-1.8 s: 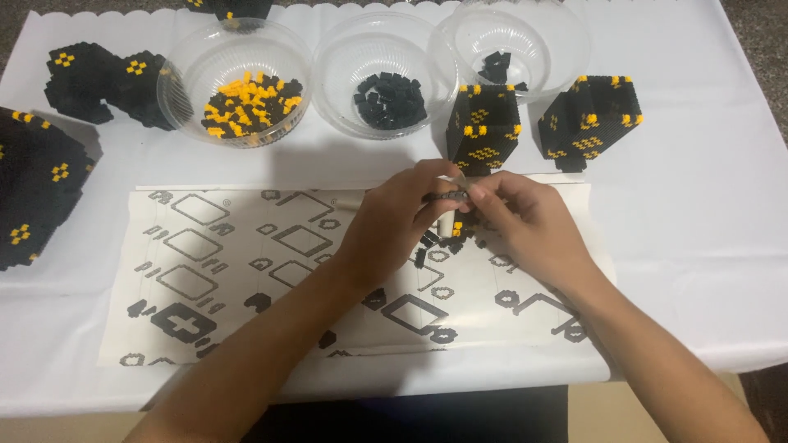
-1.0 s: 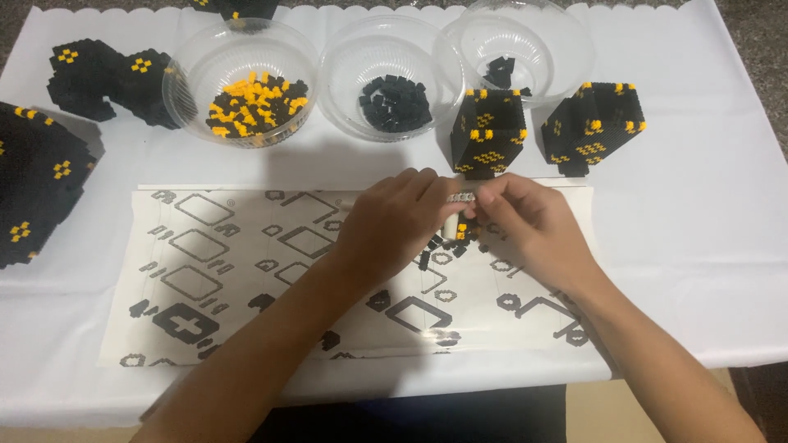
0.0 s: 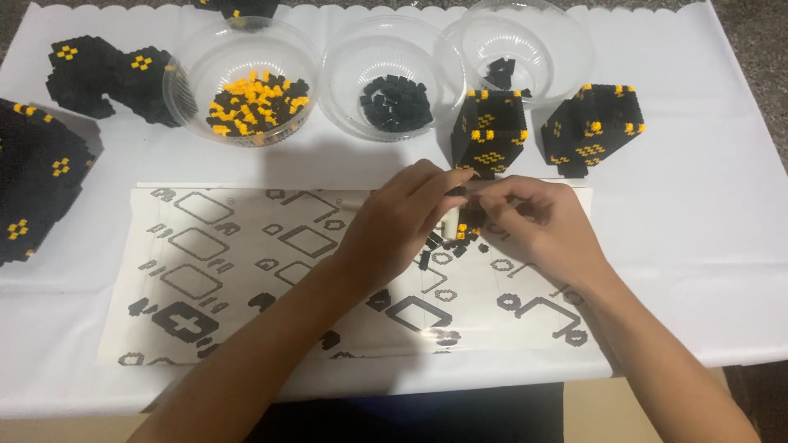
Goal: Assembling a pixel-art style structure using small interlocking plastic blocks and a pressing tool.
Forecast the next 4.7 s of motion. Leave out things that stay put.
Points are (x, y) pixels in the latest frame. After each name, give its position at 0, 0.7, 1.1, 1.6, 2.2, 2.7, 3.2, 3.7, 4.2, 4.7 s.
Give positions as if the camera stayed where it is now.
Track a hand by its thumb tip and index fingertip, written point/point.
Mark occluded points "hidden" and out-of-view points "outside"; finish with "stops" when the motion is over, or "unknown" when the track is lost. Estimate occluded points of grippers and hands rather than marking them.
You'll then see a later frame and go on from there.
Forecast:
thin black block strip assembly: (461, 191) (465, 195) (462, 202) (451, 213) (450, 218) (453, 211) (458, 217) (467, 203) (472, 202) (475, 201)
left hand: (462, 199)/(469, 177) (459, 206)/(460, 186) (451, 205)/(454, 198) (446, 211)/(451, 215) (458, 217)/(462, 219) (455, 219)/(460, 168) (463, 231)/(465, 173) (448, 195)/(458, 177) (456, 199)/(464, 187) (462, 201)/(468, 194)
right hand: (489, 211)/(474, 210) (492, 195)/(480, 200) (478, 207)/(467, 211) (474, 220)/(464, 223) (477, 208)/(467, 206) (474, 231)/(466, 215) (475, 224)/(462, 223) (479, 201)/(467, 207) (467, 213)/(460, 231) (467, 214)/(453, 237)

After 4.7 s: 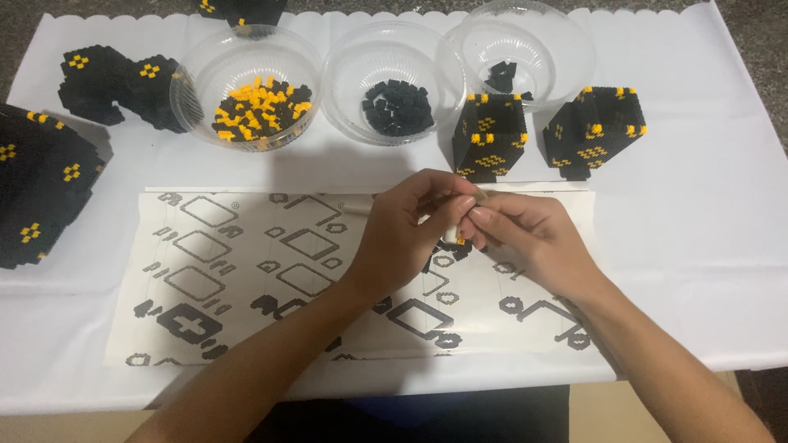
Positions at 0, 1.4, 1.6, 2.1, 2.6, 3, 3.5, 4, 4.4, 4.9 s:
small white plastic mallet: (450, 226) (450, 226) (425, 217) (325, 212) (190, 237) (182, 246) stops
pile of loose black and yellow blocks: (453, 249) (453, 249) (453, 249) (453, 249) (453, 241) (435, 236) (352, 243) hidden hidden hidden
left hand: (464, 200)/(470, 193) (411, 231)/(437, 211) (405, 216)/(419, 200) (298, 219)/(303, 195) (181, 262)/(181, 225) (362, 315)/(362, 265) (345, 259)/(333, 228) (427, 265)/(412, 202) (445, 258)/(442, 194) (434, 244)/(437, 194)
right hand: (469, 213)/(456, 235) (479, 227)/(470, 207) (482, 219)/(474, 202) (474, 210)/(468, 202) (462, 264)/(464, 206) (444, 252)/(440, 213) (414, 232)/(405, 206) (474, 159)/(435, 170) (510, 155)/(470, 165) (481, 186)/(465, 210)

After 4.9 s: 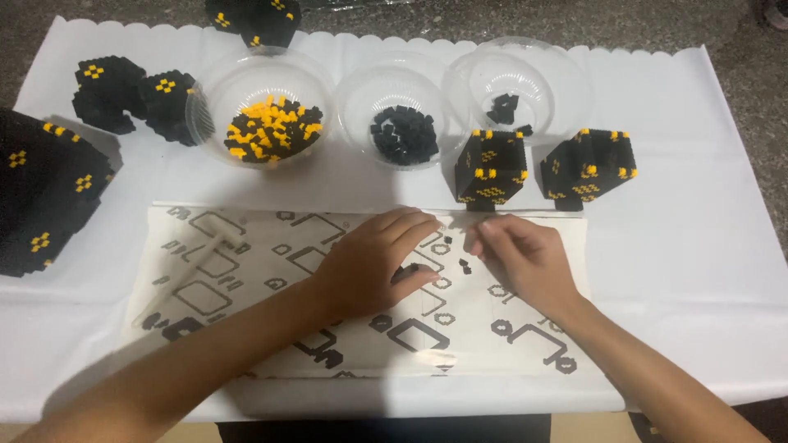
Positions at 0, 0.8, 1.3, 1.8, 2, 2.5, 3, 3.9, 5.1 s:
pile of loose black and yellow blocks: hidden hidden hidden hidden hidden (374, 267) (351, 223) (315, 239) (299, 231)
left hand: (433, 275)/(438, 228) (427, 271)/(444, 224) (422, 269)/(438, 231) (399, 247)/(415, 238) (398, 239)/(409, 232) (395, 232)/(402, 221) (382, 278)/(400, 256) (372, 274)/(385, 257) (305, 227)/(304, 210)
right hand: (480, 224)/(464, 245) (443, 239)/(456, 244) (450, 245)/(462, 238) (433, 260)/(439, 253) (435, 254)/(441, 235) (458, 221)/(446, 209) (470, 205)/(450, 202) (460, 209)/(440, 207) (434, 240)/(425, 239)

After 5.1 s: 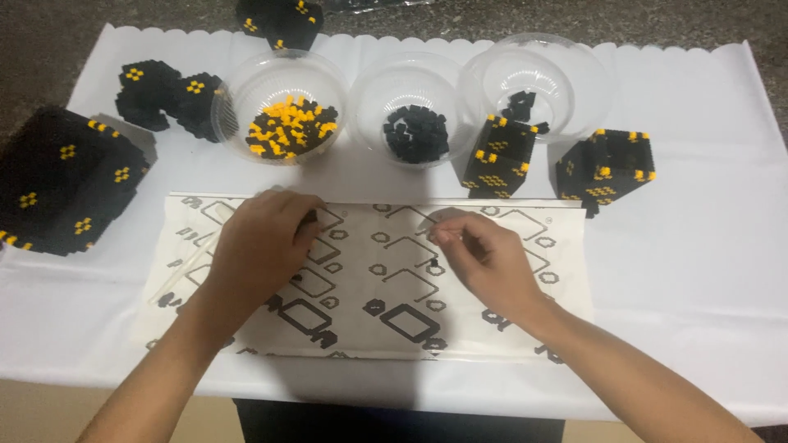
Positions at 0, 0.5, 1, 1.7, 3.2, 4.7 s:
pile of loose black and yellow blocks: (308, 221) (289, 239) stops
left hand: (316, 218)/(316, 202) (303, 218)/(318, 203) (359, 202)/(370, 185) (421, 201)/(425, 187) (439, 231)/(447, 216) (422, 205)/(430, 196)
right hand: (437, 235)/(429, 234) (429, 248)/(421, 242) (429, 253)/(421, 247) (422, 258)/(423, 243) (448, 230)/(435, 249) (446, 234)/(447, 224)

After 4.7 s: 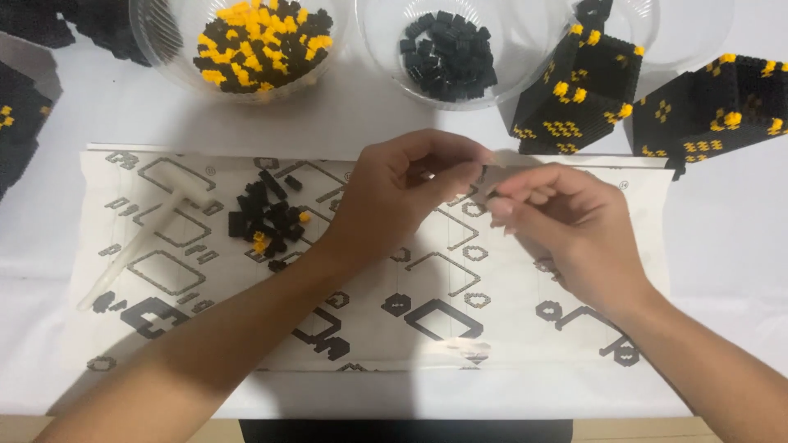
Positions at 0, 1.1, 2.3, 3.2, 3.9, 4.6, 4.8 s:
thin black block strip assembly: (485, 191) hidden (498, 175) stops
left hand: (474, 172)/(484, 157) (455, 149)/(463, 138) (482, 178)/(488, 170) (488, 191)/(490, 172) (488, 185)/(488, 170) stops
right hand: (498, 211)/(501, 197) (461, 221)/(443, 194) (516, 184)/(508, 177) (518, 189)/(518, 163) stops

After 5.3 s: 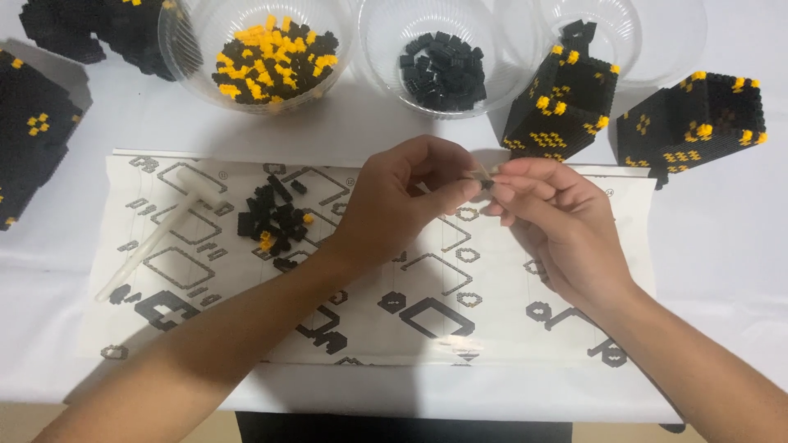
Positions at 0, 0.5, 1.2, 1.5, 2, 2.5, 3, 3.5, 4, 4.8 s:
small white plastic mallet: (162, 229) (162, 229) (162, 229) (169, 214) (207, 199) (422, 227) (441, 223) (439, 220) (443, 223) (447, 217)
thin black block strip assembly: (486, 183) (485, 186) (474, 211) (481, 224) (469, 225) (472, 223) stops
left hand: (476, 186)/(473, 177) (473, 188)/(471, 178) (346, 215)/(332, 171) (185, 245)/(156, 210) (190, 247)/(209, 202) (417, 262)/(435, 224) (442, 259)/(448, 218) (435, 263)/(447, 219) (433, 260)/(445, 222) (431, 265)/(450, 226)
right hand: (505, 194)/(502, 173) (503, 194)/(504, 173) (493, 218)/(488, 186) (477, 230)/(483, 185) (474, 221)/(475, 219) (498, 225)/(487, 184) (504, 228)/(499, 179) stops

